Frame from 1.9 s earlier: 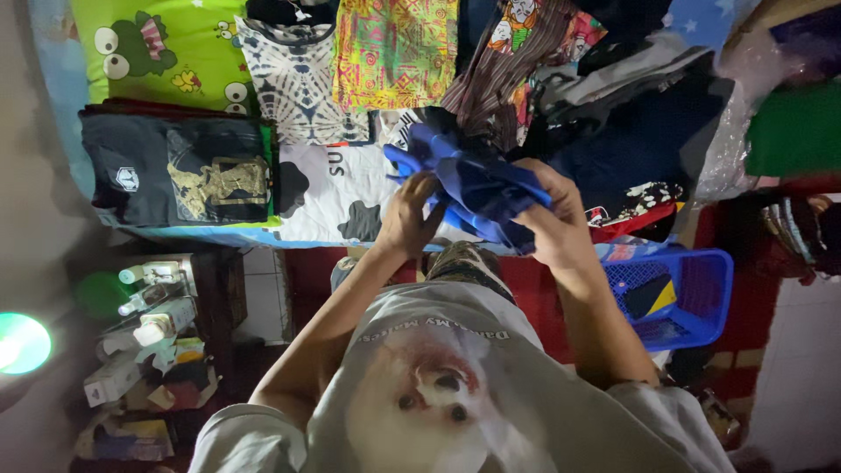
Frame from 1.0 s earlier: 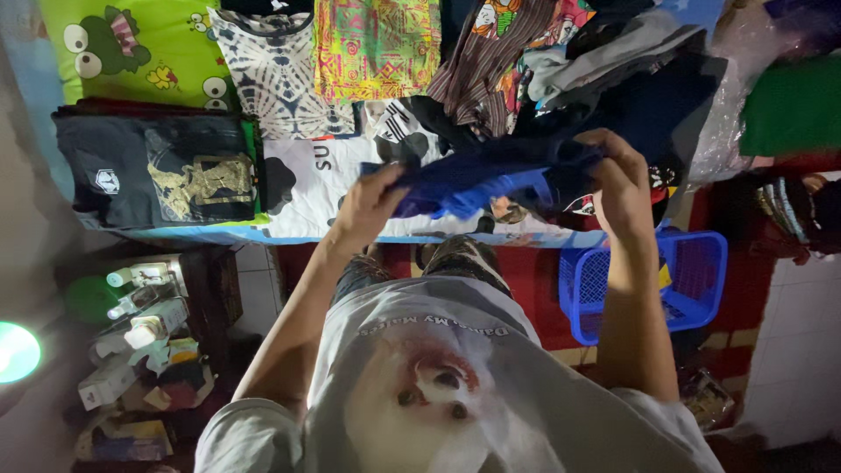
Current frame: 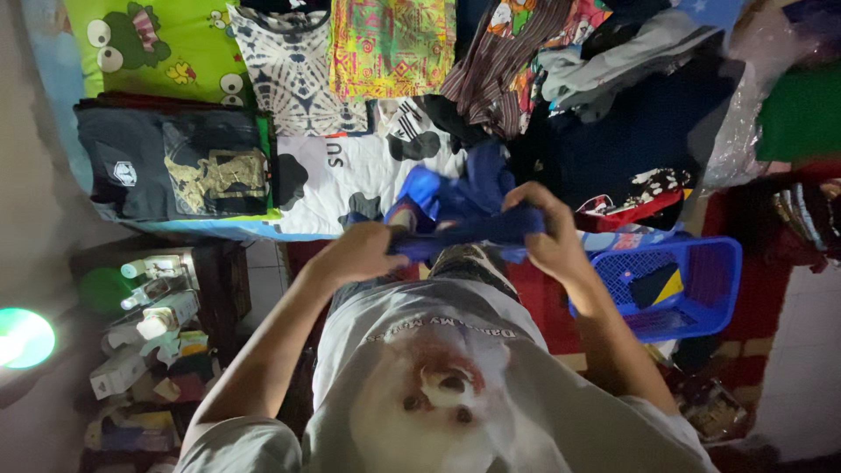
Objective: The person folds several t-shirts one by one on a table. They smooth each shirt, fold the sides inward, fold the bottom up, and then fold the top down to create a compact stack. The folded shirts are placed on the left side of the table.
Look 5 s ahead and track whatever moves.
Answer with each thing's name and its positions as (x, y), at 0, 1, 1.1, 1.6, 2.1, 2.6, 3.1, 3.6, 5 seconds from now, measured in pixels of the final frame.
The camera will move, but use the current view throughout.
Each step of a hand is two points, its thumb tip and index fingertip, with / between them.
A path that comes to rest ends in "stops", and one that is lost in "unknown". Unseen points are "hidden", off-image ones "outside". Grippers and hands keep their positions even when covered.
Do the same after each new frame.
blue jersey with a round red and white logo: (463, 210) (395, 121) (399, 123) (398, 153) (404, 148) (393, 140) (385, 137) (424, 133) (416, 159)
left hand: (403, 257)/(401, 237) (282, 197)/(267, 187) (293, 212)/(285, 198) (336, 248)/(338, 240) (342, 212)/(330, 203) (317, 188)/(306, 190) (293, 184)/(287, 187) (304, 200)/(288, 199) (337, 243)/(332, 245)
right hand: (521, 221)/(508, 208) (553, 181)/(562, 153) (536, 190)/(540, 168) (490, 222)/(484, 217) (477, 213)/(474, 206) (338, 126)/(336, 120) unknown

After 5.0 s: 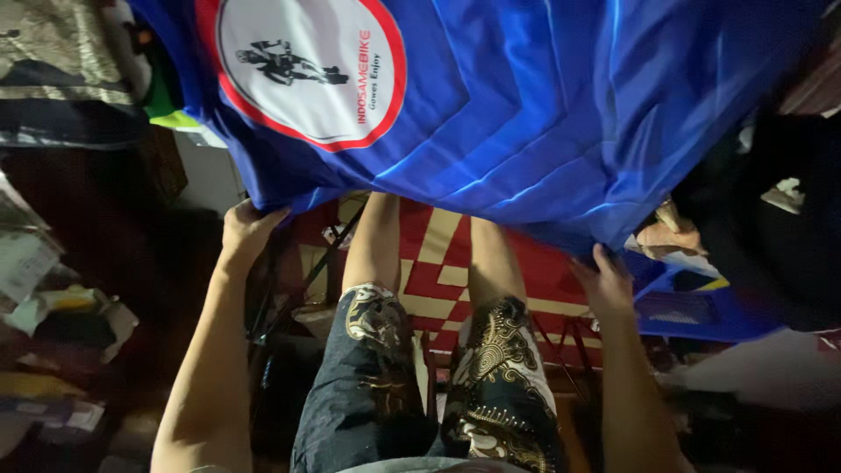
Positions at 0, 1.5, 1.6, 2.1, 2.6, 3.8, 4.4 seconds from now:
blue jersey with a round red and white logo: (467, 85) (447, 93) (442, 94) (442, 86) (455, 80) (476, 114) (461, 96)
left hand: (286, 210)/(277, 205) (262, 213)/(261, 200) (255, 205)/(260, 191) (196, 103)/(161, 87) (214, 110)/(187, 104) (202, 138)/(192, 133) (193, 131)/(194, 139)
right hand: (591, 253)/(594, 244) (650, 237)/(647, 234) (660, 230)/(656, 224) (670, 182)/(668, 180) (634, 192)/(640, 194) (648, 244)/(638, 230) (631, 213)/(625, 203)

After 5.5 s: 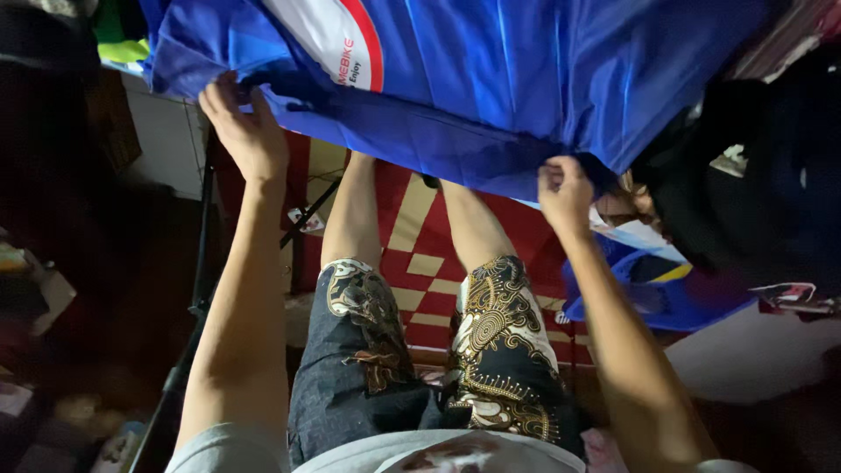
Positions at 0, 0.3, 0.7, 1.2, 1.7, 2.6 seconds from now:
blue jersey with a round red and white logo: (453, 79) (443, 68) (452, 63) (472, 64) stops
left hand: (254, 87)/(239, 74) (217, 53)/(218, 58) outside/(234, 7) outside/(265, 3) outside (258, 9)/(254, 13)
right hand: (542, 167)/(549, 161) (428, 154)/(427, 151) (332, 102)/(336, 107) (362, 101)/(364, 105) (355, 99)/(352, 100) (366, 106)/(376, 85)

